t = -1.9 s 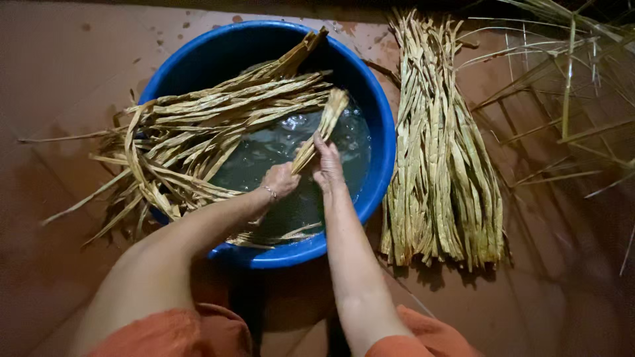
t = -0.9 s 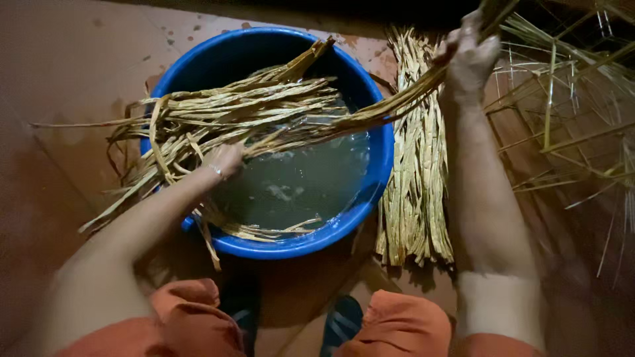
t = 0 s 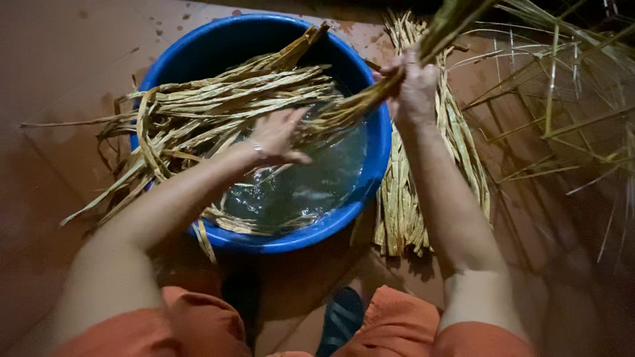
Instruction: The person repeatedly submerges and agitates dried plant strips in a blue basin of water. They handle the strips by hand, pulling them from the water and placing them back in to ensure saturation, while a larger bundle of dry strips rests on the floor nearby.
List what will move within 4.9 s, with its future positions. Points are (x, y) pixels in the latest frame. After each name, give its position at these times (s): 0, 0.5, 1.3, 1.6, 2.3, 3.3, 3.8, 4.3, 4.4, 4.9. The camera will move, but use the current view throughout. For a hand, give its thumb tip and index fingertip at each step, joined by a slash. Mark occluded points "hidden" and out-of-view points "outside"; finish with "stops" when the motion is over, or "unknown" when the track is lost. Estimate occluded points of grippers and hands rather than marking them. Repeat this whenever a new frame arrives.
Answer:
thick bundle of dried plant strips: (352, 107) (366, 96) (374, 106) (357, 158) (359, 181) (326, 141) (327, 163) (326, 185) (329, 190) (322, 172)
left hand: (307, 166)/(308, 111) (337, 129)/(330, 119) (262, 166)/(262, 158) (275, 155)/(271, 157) (299, 143)/(288, 142) (258, 152)/(249, 160) (244, 190)/(235, 187) (281, 153)/(274, 143) (277, 153)/(272, 148) (242, 189)/(232, 190)
right hand: (415, 46)/(404, 58) (449, 21)/(431, 29) (515, 20)/(493, 29) (347, 96)/(350, 75) (334, 133)/(334, 127) (311, 128)/(321, 118) (295, 158)/(298, 147) (294, 143)/(297, 140) (302, 128)/(309, 123) (338, 98)/(343, 108)

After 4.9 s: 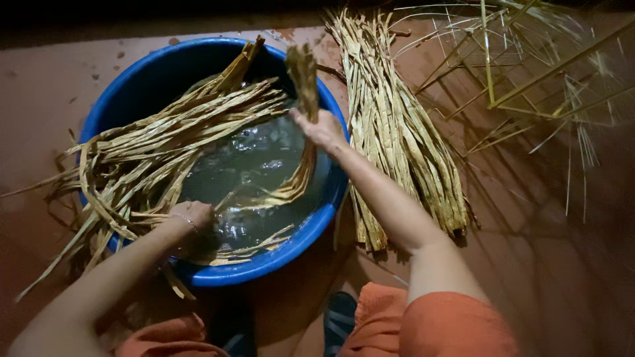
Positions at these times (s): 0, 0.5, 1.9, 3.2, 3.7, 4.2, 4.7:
thick bundle of dried plant strips: (293, 186) (290, 152) (289, 157) (293, 177) (259, 176) (255, 191) (254, 184)
left hand: (217, 219)/(207, 221) (292, 156)/(289, 142) (270, 186)/(263, 181) (283, 212)/(270, 209) (242, 200)/(223, 202) (228, 204)/(228, 198) (249, 195)/(238, 193)
right hand: (291, 111)/(300, 119) (298, 92)/(297, 118) (320, 66)/(319, 66) (295, 82)/(293, 101) (302, 121)/(304, 102) (288, 178)/(285, 178) (285, 168)/(278, 166)

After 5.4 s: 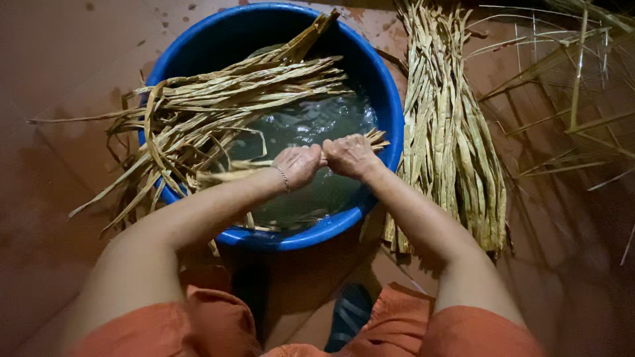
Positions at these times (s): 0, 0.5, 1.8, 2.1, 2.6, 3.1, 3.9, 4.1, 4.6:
thick bundle of dried plant strips: (278, 167) (281, 149) (373, 54) (351, 37) (362, 70) (484, 106) (474, 149) hidden hidden
left hand: (320, 160)/(311, 157) (316, 152)/(314, 145) (243, 103)/(245, 103) (252, 73)/(255, 70) (260, 116)/(263, 109) (475, 49)/(501, 31) (295, 189)/(297, 179) (281, 178)/(281, 171) (255, 130)/(257, 126)
right hand: (328, 153)/(334, 152) (326, 147)/(331, 143) (495, 60)/(497, 72) (447, 85)/(451, 80) (442, 148)/(441, 138) (478, 174)/(491, 160) (450, 207)/(462, 196) (464, 189)/(475, 181) (344, 172)/(338, 169)

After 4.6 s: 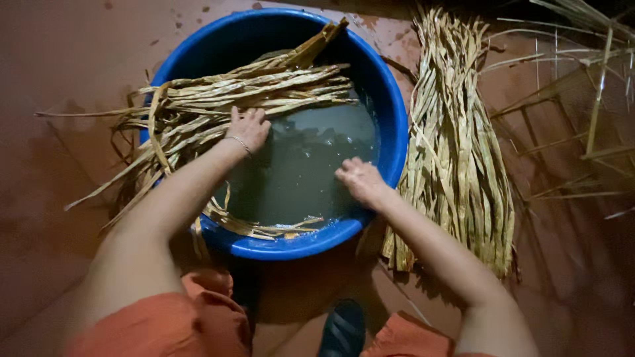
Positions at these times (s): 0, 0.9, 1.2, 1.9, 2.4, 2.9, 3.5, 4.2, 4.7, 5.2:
thin bunch of dried plant strips: hidden (291, 147) (295, 148) (309, 173) (307, 176) (305, 179) (293, 167) (309, 171) (298, 190) (302, 185)
left hand: (264, 130)/(266, 126) (289, 167)/(287, 164) (299, 159)/(298, 158) (305, 179)/(301, 178) (297, 177)/(293, 172) (305, 153)/(305, 153) (282, 169)/(280, 172) (309, 174)/(302, 179) (275, 206)/(262, 202) (293, 118)/(295, 112)
right hand: (349, 180)/(344, 176) (303, 145)/(298, 148) (305, 148)/(296, 151) (334, 141)/(327, 139) (348, 140)/(336, 141) (313, 140)/(313, 144) (324, 134)/(322, 140) (340, 135)/(335, 141) (380, 134)/(370, 137) (356, 134)/(353, 133)

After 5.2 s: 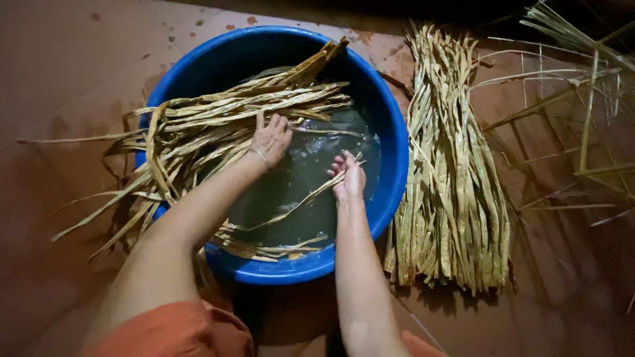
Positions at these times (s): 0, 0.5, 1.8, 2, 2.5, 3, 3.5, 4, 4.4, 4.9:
thin bunch of dried plant strips: (296, 207) (300, 196) (297, 204) (285, 203) (290, 213) (289, 211) (292, 215) (300, 199) (310, 193) (296, 200)
left hand: (285, 143)/(286, 136) (292, 198)/(293, 204) (282, 220)/(275, 218) (250, 226)/(250, 221) (262, 133)/(262, 118) (283, 167)/(282, 163) (298, 175)/(294, 175) (313, 169)/(310, 177) (319, 184)/(318, 190) (313, 180)/(309, 189)
right hand: (348, 155)/(345, 154) (335, 156)/(337, 155) (356, 156)/(356, 158) (368, 154)/(363, 156) (344, 151)/(339, 154) (333, 149)/(333, 148) (307, 159)/(308, 157) (316, 153)/(317, 156) (334, 151)/(331, 155) (338, 153)/(330, 156)

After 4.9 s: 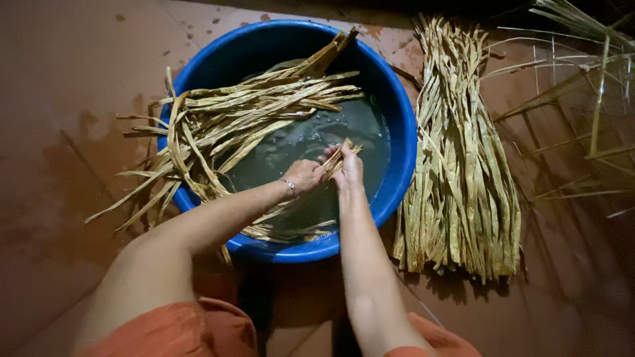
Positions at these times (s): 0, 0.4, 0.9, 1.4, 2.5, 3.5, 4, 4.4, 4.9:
thin bunch of dried plant strips: (308, 188) (316, 187) (298, 188) (297, 197) (304, 199) (316, 180) (308, 178) (296, 187) (299, 196)
left hand: (325, 169)/(320, 178) (312, 189)/(306, 194) (272, 195)/(272, 194) (280, 120)/(272, 110) (317, 161)/(316, 169) (334, 162)/(333, 164) (297, 181)/(289, 186) (266, 190)/(263, 190) (269, 127)/(272, 115)
right hand: (348, 144)/(340, 147) (364, 142)/(359, 152) (371, 143)/(357, 152) (358, 140)/(352, 146) (321, 146)/(322, 146) (341, 139)/(337, 144) (362, 144)/(358, 145) (347, 142)/(345, 145) (353, 142)/(344, 148)

